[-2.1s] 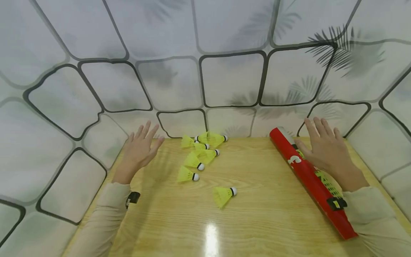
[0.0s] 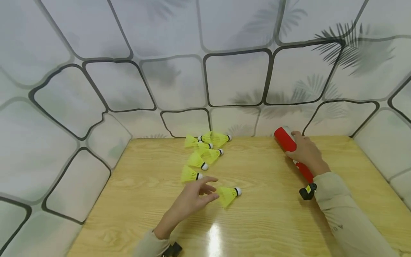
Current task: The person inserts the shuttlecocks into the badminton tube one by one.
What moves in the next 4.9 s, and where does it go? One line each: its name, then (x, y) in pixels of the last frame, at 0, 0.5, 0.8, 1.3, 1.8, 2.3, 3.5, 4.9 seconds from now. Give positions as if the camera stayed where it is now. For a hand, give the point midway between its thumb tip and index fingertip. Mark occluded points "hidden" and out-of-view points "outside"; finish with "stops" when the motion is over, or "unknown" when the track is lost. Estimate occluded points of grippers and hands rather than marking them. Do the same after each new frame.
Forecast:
red badminton tube: (306, 171) (309, 168) (312, 158) (313, 141) (314, 134) (307, 132) (303, 141) (297, 144)
yellow shuttlecock: (229, 195) (232, 193) (229, 189) (214, 167) (202, 146) (192, 141) (199, 129) (242, 96)
left hand: (219, 187) (234, 195) (228, 186) (213, 161) (196, 142) (186, 139) (189, 127) (230, 93)
right hand: (289, 142) (291, 137) (296, 128) (303, 115) (309, 112) (311, 122) (298, 131) (294, 134)

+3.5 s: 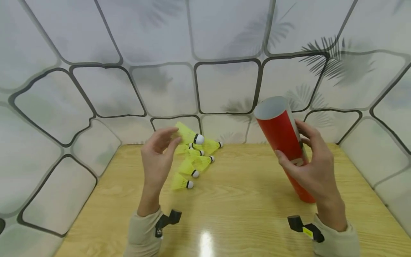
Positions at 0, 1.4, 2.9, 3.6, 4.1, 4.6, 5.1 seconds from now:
yellow shuttlecock: (189, 136) (231, 104) (255, 118) stops
left hand: (179, 134) (219, 101) (250, 125) (252, 131) (215, 136) (190, 144) (185, 156)
right hand: (286, 139) (282, 141) (275, 145) (275, 147) (277, 145) stops

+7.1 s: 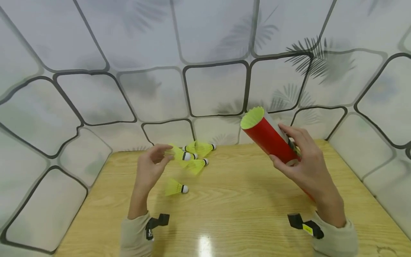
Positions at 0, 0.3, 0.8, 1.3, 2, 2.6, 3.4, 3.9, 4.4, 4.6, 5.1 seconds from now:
red badminton tube: (281, 148) (280, 149) (278, 150) (277, 152) (276, 152) (274, 153) (273, 151) (273, 152) (274, 151) (273, 149) (270, 148)
yellow shuttlecock: (179, 154) (182, 148) (189, 135) (207, 120) (230, 120) (235, 123) (241, 124) (242, 127) (242, 127) (243, 124) (241, 124)
left hand: (173, 152) (174, 148) (181, 135) (198, 120) (222, 120) (232, 123) (244, 132) (247, 132) (236, 134) (222, 137) (189, 149)
right hand: (276, 142) (275, 143) (272, 144) (271, 145) (270, 146) (266, 148) (266, 149) (266, 151) (267, 149) stops

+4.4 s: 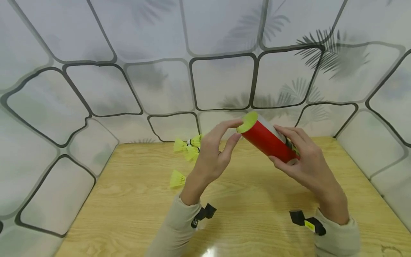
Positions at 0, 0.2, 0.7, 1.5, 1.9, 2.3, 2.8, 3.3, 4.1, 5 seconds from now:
red badminton tube: (279, 146) (279, 145) (276, 144) (280, 144) (280, 144) (280, 144) (282, 144) (281, 146) (277, 152) (273, 160)
yellow shuttlecock: (248, 122) (249, 119) (247, 119) (250, 118) (251, 118) (251, 118) (252, 118) (250, 119) (239, 125) hidden
yellow shuttlecock: (178, 180) (178, 180) (178, 180) (178, 180) (178, 180) (181, 172) (190, 154) (192, 139) (199, 125) (219, 127)
left hand: (241, 128) (227, 131) (194, 142) (180, 169) (180, 174) (182, 167) (188, 152) (193, 136) (195, 130) (207, 135)
right hand: (273, 145) (274, 143) (271, 143) (275, 142) (275, 142) (275, 142) (276, 142) (274, 143) (264, 146) (251, 150)

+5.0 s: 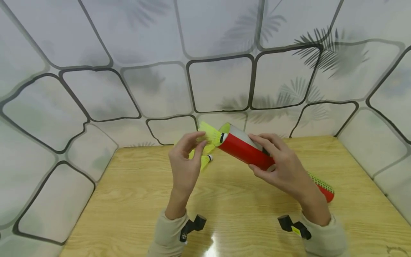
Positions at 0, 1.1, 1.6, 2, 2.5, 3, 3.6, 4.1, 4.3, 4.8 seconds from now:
yellow shuttlecock: (213, 136) (223, 137) (223, 137) (227, 134) stops
yellow shuttlecock: (205, 161) (205, 161) (205, 161) (205, 161) (205, 161) (202, 161) (198, 162) (193, 150) (192, 145) (190, 140)
left hand: (206, 138) (222, 145) (209, 140) (196, 146) (198, 156) (203, 161) (197, 160) (189, 149) (187, 144) (186, 141)

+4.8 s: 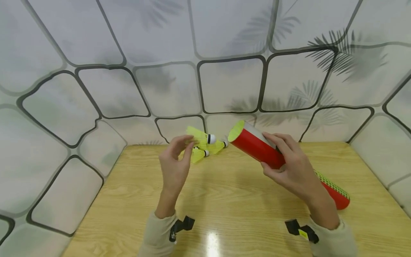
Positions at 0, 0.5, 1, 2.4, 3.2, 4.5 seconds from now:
red badminton tube: (285, 163) (283, 163) (281, 165) (280, 169) (283, 166) (284, 165)
yellow shuttlecock: (201, 138) (207, 137) (211, 141) (225, 143) (230, 139) (233, 137)
left hand: (194, 141) (199, 142) (205, 144) (226, 154) (196, 146) (198, 154)
right hand: (264, 150) (262, 151) (257, 155) (252, 160) (259, 155) (263, 153)

